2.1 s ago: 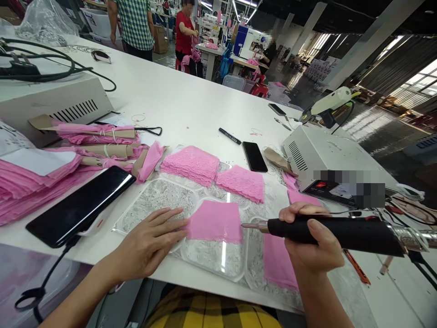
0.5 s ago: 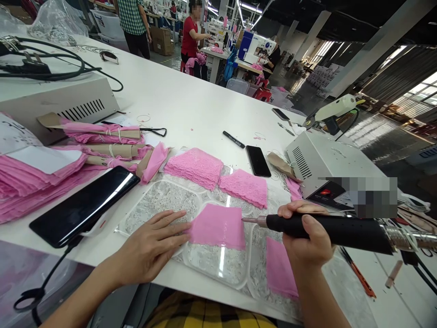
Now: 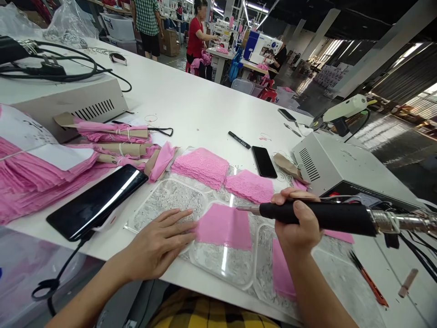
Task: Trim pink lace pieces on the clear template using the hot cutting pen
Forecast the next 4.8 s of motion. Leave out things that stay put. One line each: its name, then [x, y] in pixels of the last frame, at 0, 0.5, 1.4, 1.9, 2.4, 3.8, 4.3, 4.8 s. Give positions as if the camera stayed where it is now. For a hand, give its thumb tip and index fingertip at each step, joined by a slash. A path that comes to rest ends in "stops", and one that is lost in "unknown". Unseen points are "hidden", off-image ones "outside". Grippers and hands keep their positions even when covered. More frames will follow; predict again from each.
black hot cutting pen: [319, 216] [312, 212] [296, 206] [275, 205] [271, 205] outside [423, 276] [416, 271]
left hand: [181, 241]/[200, 238] [181, 242]/[200, 238] [183, 246]/[197, 241] [183, 247]/[197, 241] [183, 247]/[196, 241] [227, 263]/[248, 260] [285, 285]/[292, 277] [284, 285]/[293, 278]
right hand: [296, 204]/[295, 199] [288, 201]/[288, 198] [272, 196]/[271, 194] [255, 197]/[252, 193] [252, 199]/[251, 197] [412, 259]/[402, 249] [382, 255]/[377, 246] [373, 250]/[369, 246]

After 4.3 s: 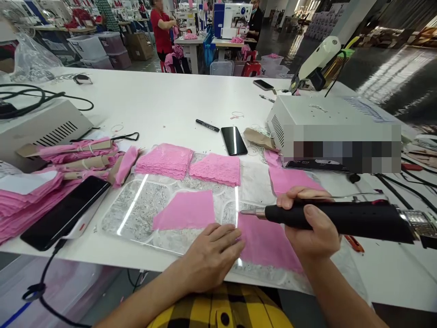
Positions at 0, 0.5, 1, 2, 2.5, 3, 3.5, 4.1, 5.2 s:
black hot cutting pen: [335, 218] [329, 214] [431, 243] outside outside outside outside outside [434, 267]
left hand: [237, 254]/[246, 245] [236, 254]/[246, 246] [233, 252]/[248, 247] [230, 253]/[249, 250] [230, 254]/[249, 250] [230, 253]/[249, 249] [229, 254]/[248, 250] [231, 254]/[250, 250] [230, 263]/[246, 258]
right hand: [304, 207]/[300, 200] [296, 204]/[294, 200] [381, 225]/[374, 217] [417, 246]/[406, 236] [420, 252]/[407, 240] [395, 238]/[387, 233] outside/[421, 252] outside [411, 252]/[401, 239]

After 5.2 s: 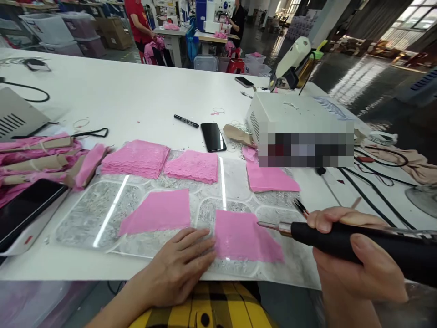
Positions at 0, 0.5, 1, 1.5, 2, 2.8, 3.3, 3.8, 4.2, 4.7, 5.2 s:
black hot cutting pen: [369, 250] [347, 230] [345, 226] [329, 219] [325, 223] [312, 220] [313, 235] [309, 233] [356, 255] [338, 255] [319, 256]
pink layered lace piece: [244, 237] [244, 237] [244, 237] [244, 237] [244, 237] [244, 237] [244, 237] [244, 237] [244, 237] [235, 223] [172, 211]
left hand: [201, 264]/[218, 257] [202, 267]/[217, 256] [202, 268]/[216, 258] [203, 268]/[217, 258] [204, 268]/[216, 259] [204, 270]/[215, 260] [205, 274]/[215, 266] [202, 275]/[214, 268] [255, 294]/[255, 285] [278, 249]/[277, 249] [138, 200]/[143, 195]
right hand: [353, 238]/[346, 227] [310, 217]/[306, 208] [307, 213]/[303, 207] [284, 209]/[282, 201] [286, 215]/[281, 207] [264, 217]/[261, 210] [269, 233]/[266, 224] [282, 236]/[276, 226] [392, 262]/[378, 253] unknown

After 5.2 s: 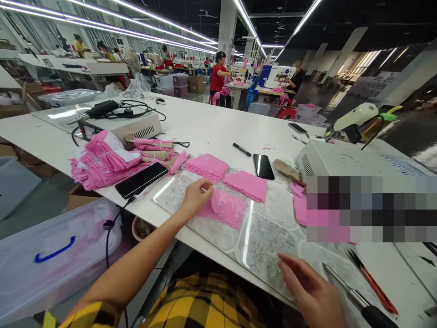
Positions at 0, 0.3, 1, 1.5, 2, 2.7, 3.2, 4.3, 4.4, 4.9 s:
pink layered lace piece: [217, 210] [217, 210] [217, 207] [210, 147] [207, 160] hidden hidden hidden hidden hidden
pink layered lace piece: [227, 207] [220, 207] [217, 205] [211, 148] [208, 160] stops
pink lace piece: hidden hidden hidden hidden hidden [245, 181] [238, 187] [221, 212] stops
left hand: [211, 188]/[213, 187] [195, 202]/[201, 198] [192, 202]/[194, 207] [200, 146]/[199, 145] [210, 172]/[214, 173] [237, 179]/[234, 176] [218, 185]/[216, 191] [229, 182]/[230, 178] stops
right hand: [280, 267]/[278, 261] [251, 205]/[248, 205] [232, 215]/[233, 222] [227, 148]/[226, 152] [244, 176]/[242, 178] [251, 190]/[251, 191] [246, 201]/[243, 204] [244, 189]/[239, 188] [245, 189]/[239, 188] [238, 182]/[235, 184]

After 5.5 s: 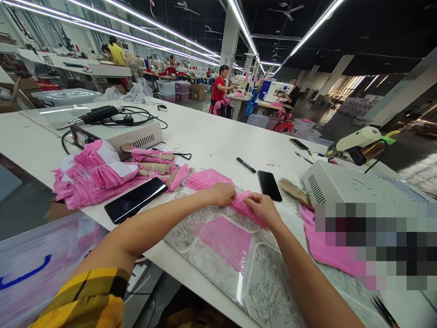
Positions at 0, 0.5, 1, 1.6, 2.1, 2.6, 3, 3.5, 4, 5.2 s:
pink lace piece: [244, 203] [276, 209] [306, 285] [307, 290] [310, 299] stops
plain pink fabric piece: hidden hidden hidden hidden [345, 249] [345, 256] [312, 271] [311, 278] [311, 292] [317, 288]
left hand: [236, 202]/[234, 197] [274, 218]/[260, 210] [274, 287]/[271, 284] [293, 251]/[292, 254] [321, 247]/[318, 239] [308, 250]/[305, 252] [287, 268]/[286, 272] [283, 269]/[283, 275] [278, 277]/[278, 285] [275, 280]/[276, 287]
right hand: [245, 199]/[247, 206] [291, 196]/[289, 202] [333, 326]/outside [335, 306]/[330, 307] [353, 302]/[346, 306] [353, 292]/[342, 279] [337, 296]/[325, 283] [342, 302]/[337, 302] outside [292, 294]/[287, 301]

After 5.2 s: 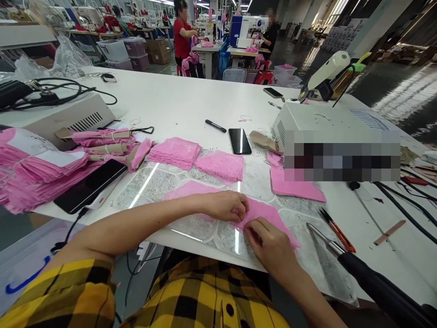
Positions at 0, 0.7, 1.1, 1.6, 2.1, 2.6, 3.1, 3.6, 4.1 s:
plain pink fabric piece: [266, 217] [266, 217] [255, 225] stops
plain pink fabric piece: hidden hidden [259, 212] [248, 213] [205, 199] [211, 201] [194, 188] [190, 198] [189, 193]
left hand: [238, 221]/[238, 226] [238, 218]/[239, 224] [235, 215]/[235, 221] [241, 207]/[248, 204] [200, 195]/[200, 192] [197, 196]/[202, 190] [185, 170]/[192, 164] [172, 190]/[181, 187] [219, 216]/[229, 219]
right hand: [250, 226]/[247, 232] [245, 225]/[247, 227] [285, 227]/[277, 222] [265, 199]/[257, 197] [220, 187]/[214, 187] [226, 212]/[226, 213] [217, 192]/[216, 196] [209, 214]/[208, 219] [297, 244]/[290, 239]

